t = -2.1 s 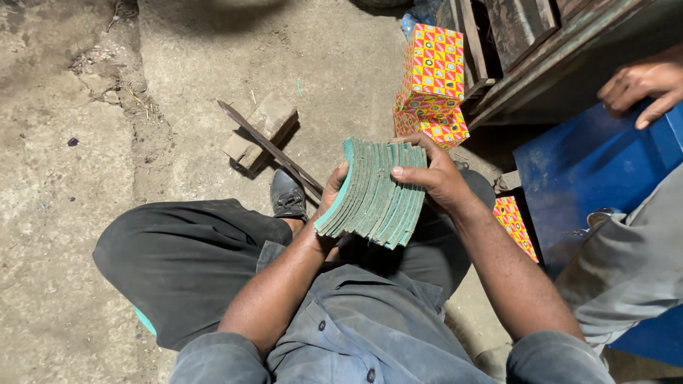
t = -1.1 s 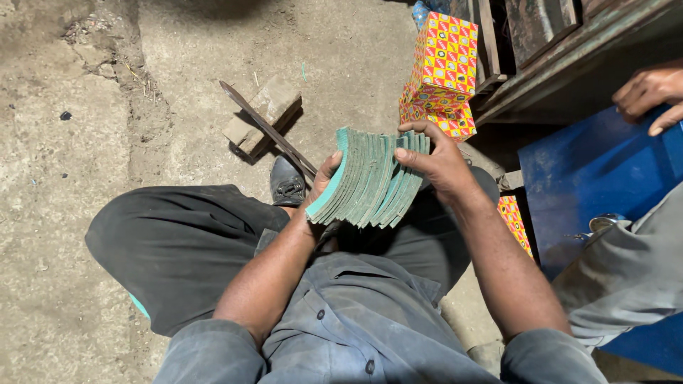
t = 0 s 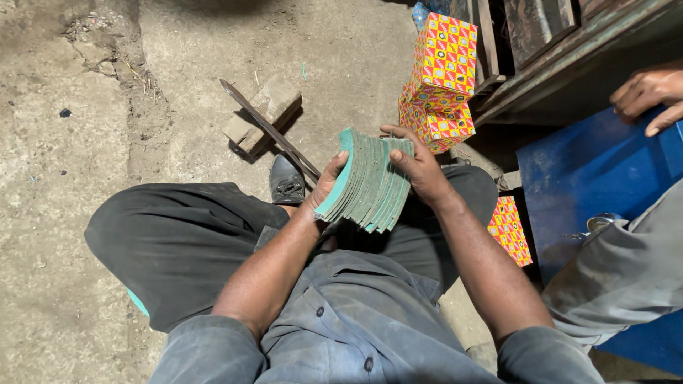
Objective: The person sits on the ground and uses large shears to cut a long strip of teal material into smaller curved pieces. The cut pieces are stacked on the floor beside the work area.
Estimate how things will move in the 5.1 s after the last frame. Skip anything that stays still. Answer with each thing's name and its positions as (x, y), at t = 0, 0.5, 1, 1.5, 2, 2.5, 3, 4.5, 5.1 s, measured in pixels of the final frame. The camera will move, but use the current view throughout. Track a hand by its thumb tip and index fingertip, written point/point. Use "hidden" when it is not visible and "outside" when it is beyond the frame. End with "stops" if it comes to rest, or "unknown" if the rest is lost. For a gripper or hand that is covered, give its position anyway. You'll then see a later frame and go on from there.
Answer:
stack of curved teal pieces: (366, 179) (371, 189) (358, 180) (349, 188) (362, 173) (346, 160) (330, 148) (387, 96) (381, 89)
left hand: (343, 155)/(374, 150) (348, 160)/(383, 160) (341, 153)/(378, 153) (346, 159)/(372, 157) (359, 174)/(360, 147) (348, 189)/(310, 109) (293, 153)/(313, 122) (376, 141)/(366, 106) (275, 170)/(263, 129)
right hand: (392, 153)/(384, 130) (388, 157)/(374, 143) (367, 151)/(373, 109) (348, 169)/(346, 136) (352, 206)/(387, 152) (378, 216)/(404, 127) (354, 184)/(369, 138) (382, 108)/(390, 92) (362, 113)/(396, 90)

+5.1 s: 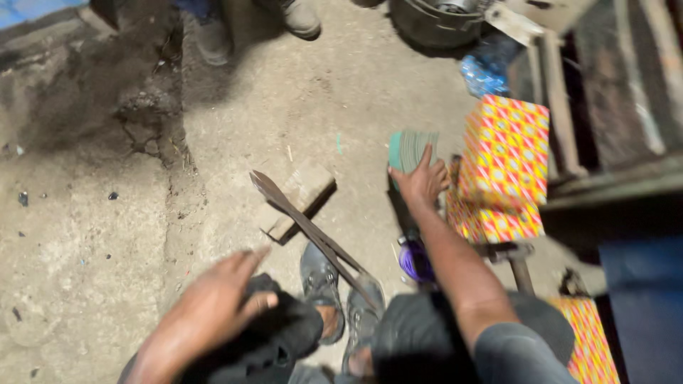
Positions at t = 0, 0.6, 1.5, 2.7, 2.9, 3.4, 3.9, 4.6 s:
stack of curved teal pieces: (412, 151) (400, 164) (400, 172) stops
short teal piece: hidden hidden (430, 169) (332, 253) (345, 246) (354, 240) (402, 205) hidden
short teal piece: hidden hidden hidden (363, 197) (363, 197) (363, 197) (363, 197) (367, 177)
left hand: (274, 295)/(266, 238) (280, 287)/(274, 238) (290, 287)/(277, 238) (307, 203)/(318, 210) (313, 208)/(321, 211) (327, 208)/(332, 209) (290, 254)/(292, 237) (291, 290)/(280, 237)
right hand: (390, 175)/(430, 149) (392, 199)/(423, 165) (419, 185)/(425, 189) (350, 303)/(338, 272) (361, 288)/(354, 263) (366, 275)/(361, 256) (408, 224)/(408, 217) (373, 211)/(383, 204)

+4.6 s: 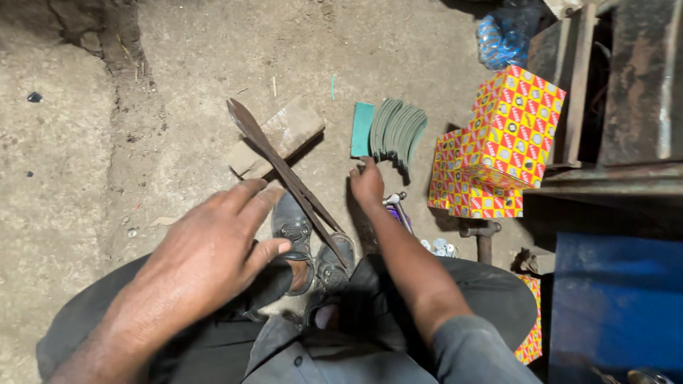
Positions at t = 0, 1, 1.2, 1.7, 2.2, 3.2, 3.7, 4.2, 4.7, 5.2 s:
short teal piece: (363, 130) (302, 290) (308, 316) (310, 331) (314, 344) (425, 177) (435, 212) stops
long coiled teal strip: outside outside outside outside outside outside outside (91, 353) outside hidden
left hand: (282, 248)/(273, 187) (328, 224)/(319, 178) (331, 229)/(322, 181) (332, 231)/(323, 177) (334, 231)/(328, 183) (306, 211)/(283, 149) outside (112, 340)/(37, 361) (2, 362)/outside unknown
right hand: (358, 167)/(369, 161) (332, 223)/(343, 201) (333, 226)/(344, 206) (337, 225)/(348, 207) (338, 226)/(350, 208) (394, 185)/(393, 187) (326, 245)/(336, 233) (326, 254)/(323, 240) (309, 215)/(311, 190) (73, 308)/(30, 136)

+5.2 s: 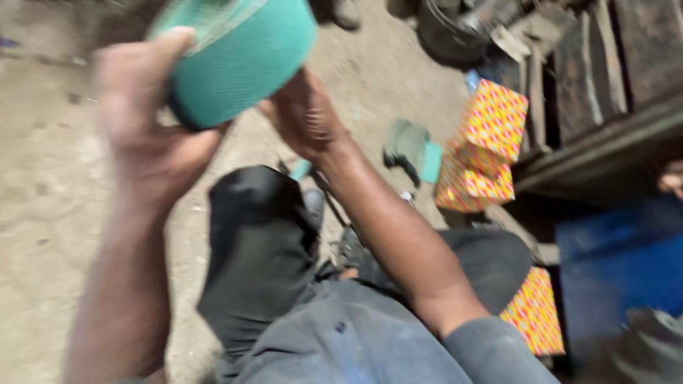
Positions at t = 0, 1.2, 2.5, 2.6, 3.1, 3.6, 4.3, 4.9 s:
long coiled teal strip: (237, 59) (41, 143) (216, 181) (222, 177) (214, 139) (279, 127) (297, 162) (273, 111)
large metal shears: (329, 197) (329, 197) (329, 197) (329, 197) (329, 197) (329, 197) (329, 197) (308, 167)
right hand: (284, 68)/(262, 29) (393, 14)/outside (231, 106)/(230, 74) (229, 116)/(223, 99) (231, 113)/(228, 101) (330, 69)/(319, 79) (333, 122)/(327, 127) (325, 205)/(337, 202)

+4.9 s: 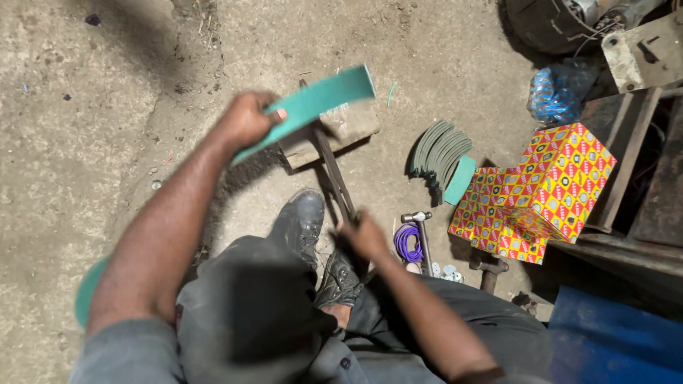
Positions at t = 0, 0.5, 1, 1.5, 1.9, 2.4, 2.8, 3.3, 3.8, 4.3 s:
long coiled teal strip: (299, 109) (301, 90) (312, 115) (315, 113) (319, 111) (322, 111) (321, 109) (306, 132) (310, 129) (309, 120)
large metal shears: (332, 171) (337, 169) (331, 160) (329, 161) (330, 154) (329, 154) (326, 153) (329, 166) (329, 157) (325, 150)
left hand: (283, 115)/(284, 108) (291, 94)/(283, 80) (304, 119)/(298, 112) (305, 116)/(298, 110) (306, 118)/(301, 106) (310, 117)/(303, 108) (308, 115)/(303, 107) (307, 125)/(302, 116) stops
right hand: (343, 219)/(359, 212) (371, 247)/(376, 237) (361, 245)/(364, 238) (356, 247)/(362, 240) (352, 230)/(360, 228) (352, 226)/(358, 215) (354, 223)/(357, 214) (350, 227)/(355, 219) (357, 224)/(361, 218) (352, 220)/(356, 216)

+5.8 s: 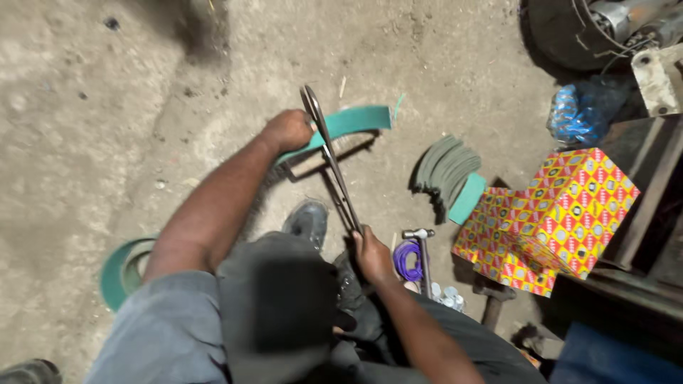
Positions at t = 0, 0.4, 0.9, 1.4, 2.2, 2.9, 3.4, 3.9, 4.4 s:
long coiled teal strip: (318, 133) (314, 124) (317, 141) (322, 140) (336, 201) (290, 113) (294, 124) (297, 120) (297, 119)
left hand: (315, 128)/(309, 123) (314, 129)/(312, 124) (314, 133)/(310, 132) (319, 139)/(311, 137) (329, 211)/(335, 199) (283, 117)/(280, 103) (288, 125)/(287, 113) stops
right hand: (358, 234)/(364, 228) (355, 230)/(361, 224) (356, 233)/(364, 226) (362, 240)/(368, 228) (365, 183)/(364, 181) (362, 259)/(368, 244) (356, 251)/(368, 230) stops

